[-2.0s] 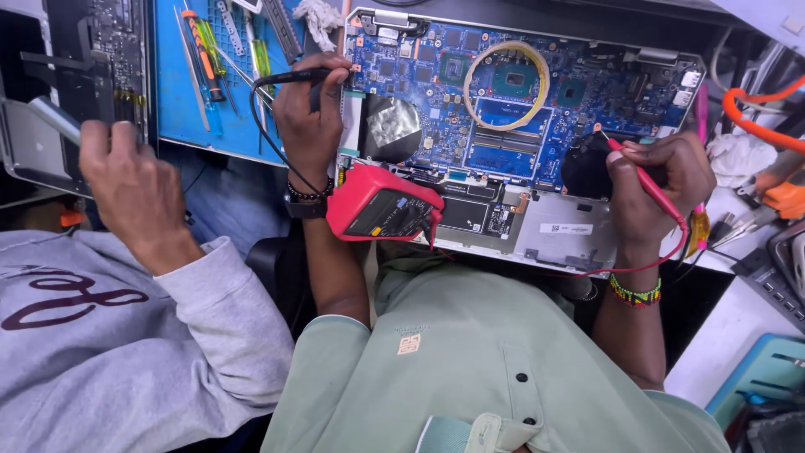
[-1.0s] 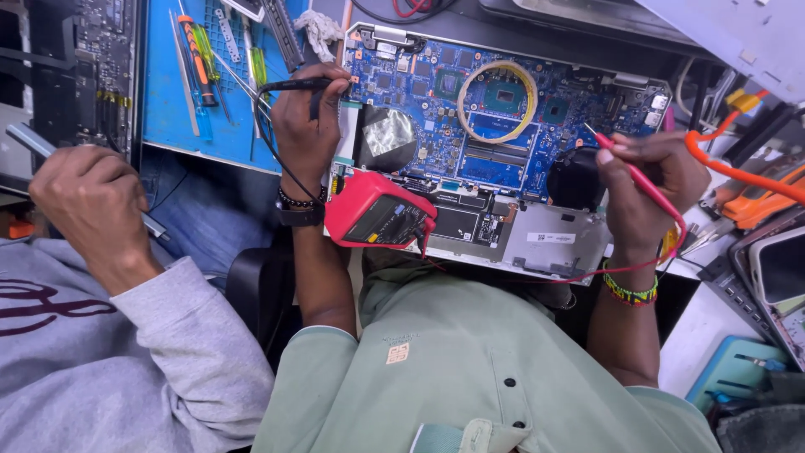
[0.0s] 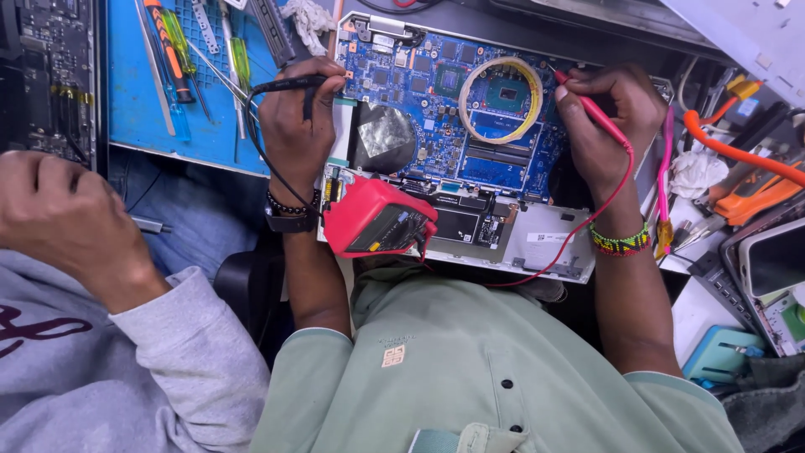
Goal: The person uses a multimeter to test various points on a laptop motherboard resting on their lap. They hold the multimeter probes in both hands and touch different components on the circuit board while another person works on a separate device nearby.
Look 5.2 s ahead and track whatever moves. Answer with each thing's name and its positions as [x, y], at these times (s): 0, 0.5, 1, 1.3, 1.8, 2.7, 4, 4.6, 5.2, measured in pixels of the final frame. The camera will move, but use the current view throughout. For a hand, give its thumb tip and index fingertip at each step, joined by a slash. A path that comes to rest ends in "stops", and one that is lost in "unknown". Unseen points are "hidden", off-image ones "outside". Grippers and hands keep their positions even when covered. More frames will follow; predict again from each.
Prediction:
red multimeter probe: [594, 109] [594, 110] [591, 110] [589, 107] [557, 97] [546, 47] [541, 63] [529, 71] [565, 152]
right hand: [562, 84]/[575, 91] [564, 82]/[577, 92] [562, 83]/[575, 91] [562, 82]/[576, 91] [515, 78]/[535, 66] [502, 46]/[516, 46] [497, 52]/[512, 58] [488, 60]/[502, 65] [497, 162]/[525, 140]

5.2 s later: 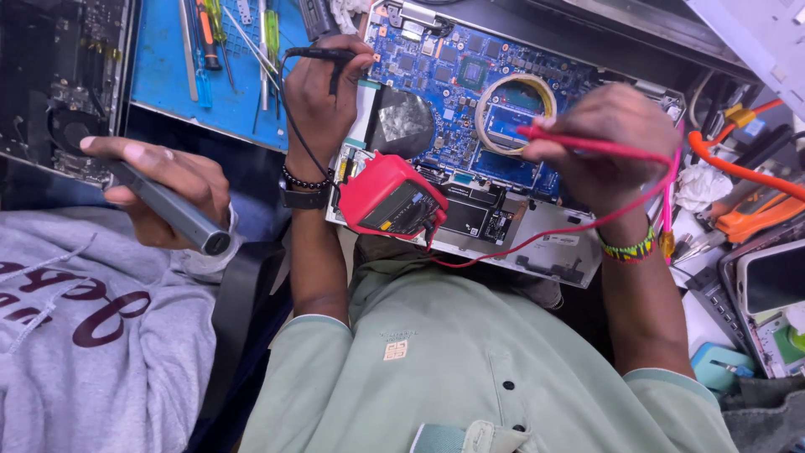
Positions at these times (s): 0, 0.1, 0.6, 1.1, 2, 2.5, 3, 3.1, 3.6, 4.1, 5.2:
red multimeter probe: [585, 143] [603, 209] [609, 244] [585, 231] [579, 238] [580, 238] [582, 237] [576, 240] [542, 234] [528, 232] [522, 231]
right hand: [518, 149]/[547, 130] [536, 207]/[564, 188] [571, 228]/[597, 230] [552, 209]/[566, 218] [547, 211]/[557, 223] [548, 211]/[559, 225] [550, 211]/[562, 223] [545, 213]/[557, 222] [514, 208]/[526, 215] [501, 210]/[511, 213] [500, 203]/[509, 210]

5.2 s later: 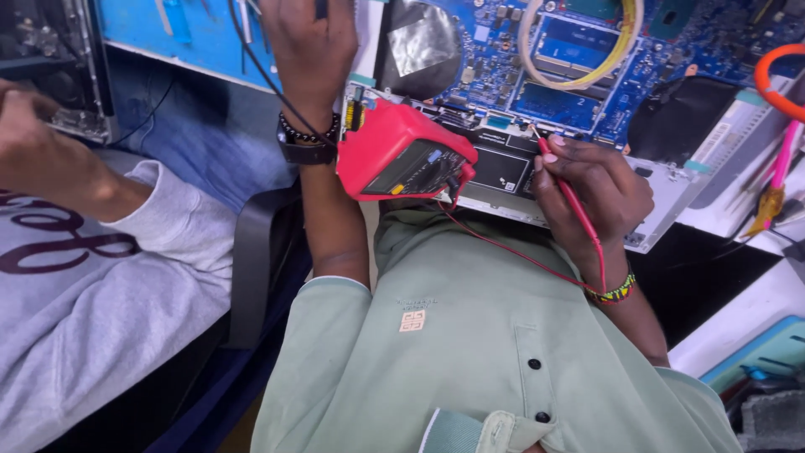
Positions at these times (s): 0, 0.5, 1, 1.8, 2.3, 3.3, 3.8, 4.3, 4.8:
red multimeter probe: [566, 191] [562, 192] [563, 192] [715, 154] [716, 149] [709, 152] stops
right hand: [540, 155]/[551, 164] [536, 159]/[548, 167] [538, 159]/[547, 166] [691, 107]/[702, 123] [701, 104]/[708, 116] [699, 103]/[704, 123] stops

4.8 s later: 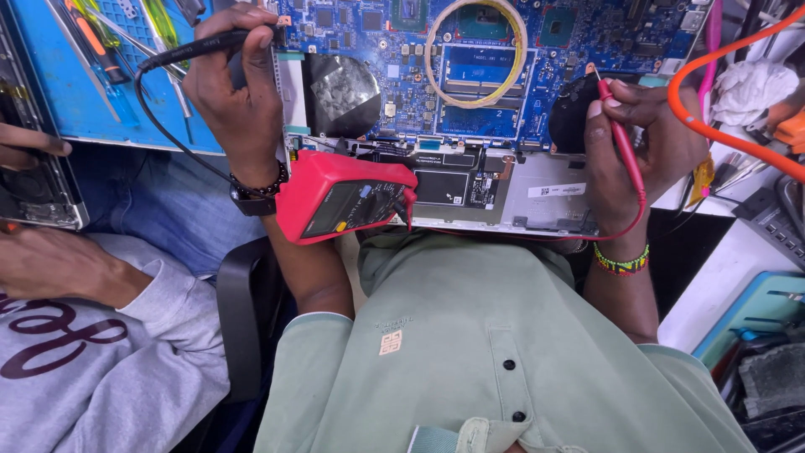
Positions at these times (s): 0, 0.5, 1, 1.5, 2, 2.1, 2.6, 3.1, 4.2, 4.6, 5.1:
red multimeter probe: [621, 137] [620, 136] [612, 157] stops
right hand: [603, 94]/[615, 112] [602, 95]/[614, 111] [589, 114]/[601, 133] [583, 116]/[598, 138] stops

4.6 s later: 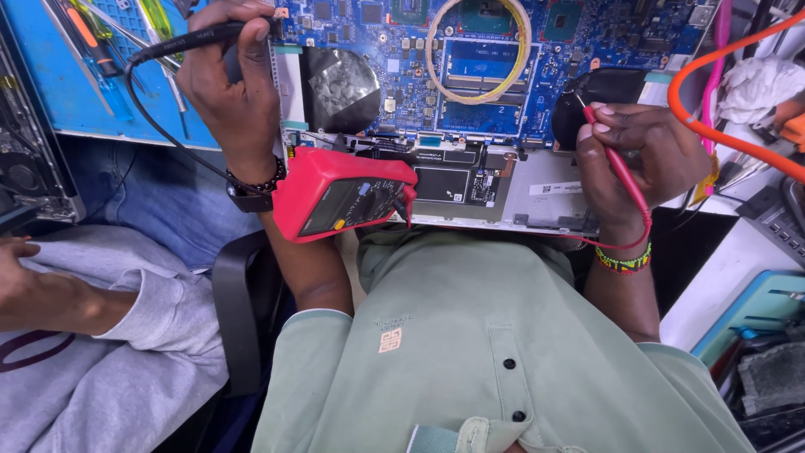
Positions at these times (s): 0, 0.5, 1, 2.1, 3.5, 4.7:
red multimeter probe: [614, 156] [611, 159] [609, 156] [606, 160] [634, 117] [629, 26]
right hand: [588, 115]/[604, 143] [587, 114]/[602, 141] [585, 115]/[602, 142] [579, 118]/[597, 141] [582, 97]/[620, 100] [572, 15]/[611, 6]

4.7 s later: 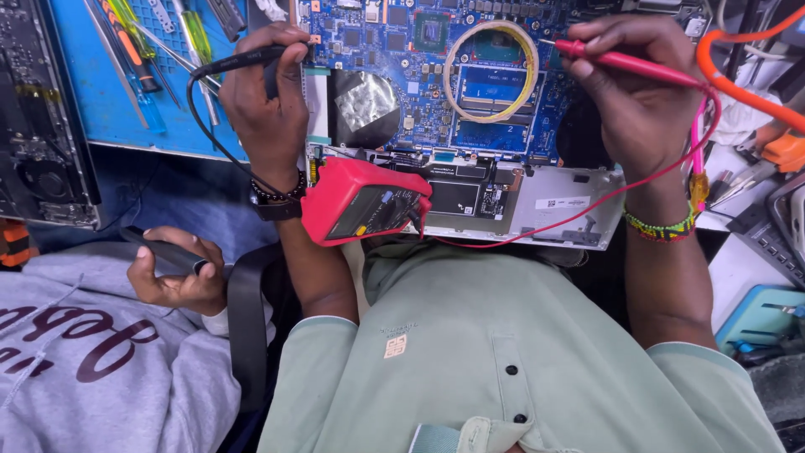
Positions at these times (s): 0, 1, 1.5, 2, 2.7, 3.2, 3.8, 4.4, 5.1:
red multimeter probe: [625, 62] [626, 4] stops
right hand: [575, 52]/[609, 45] outside outside outside outside outside stops

